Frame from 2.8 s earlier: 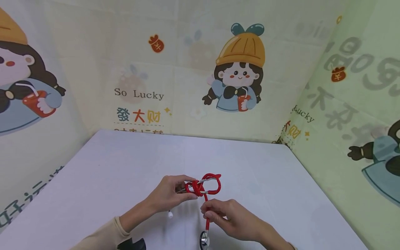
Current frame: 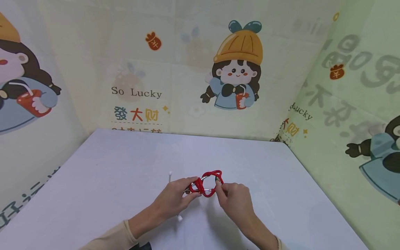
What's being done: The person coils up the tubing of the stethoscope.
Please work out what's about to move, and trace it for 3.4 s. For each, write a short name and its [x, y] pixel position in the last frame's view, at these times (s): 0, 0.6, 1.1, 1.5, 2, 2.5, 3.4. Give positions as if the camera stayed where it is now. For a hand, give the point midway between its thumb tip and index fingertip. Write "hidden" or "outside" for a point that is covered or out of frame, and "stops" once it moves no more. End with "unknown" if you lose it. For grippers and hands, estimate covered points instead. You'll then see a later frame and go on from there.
red stethoscope: [201, 185] [196, 187] [195, 189] [196, 191] [196, 191] [199, 183] [199, 177]
left hand: [198, 190] [193, 191] [192, 193] [193, 194] [192, 195] [184, 186] [180, 184]
right hand: [214, 194] [215, 192] [210, 183] [204, 191] [205, 192] [209, 184] [208, 178]

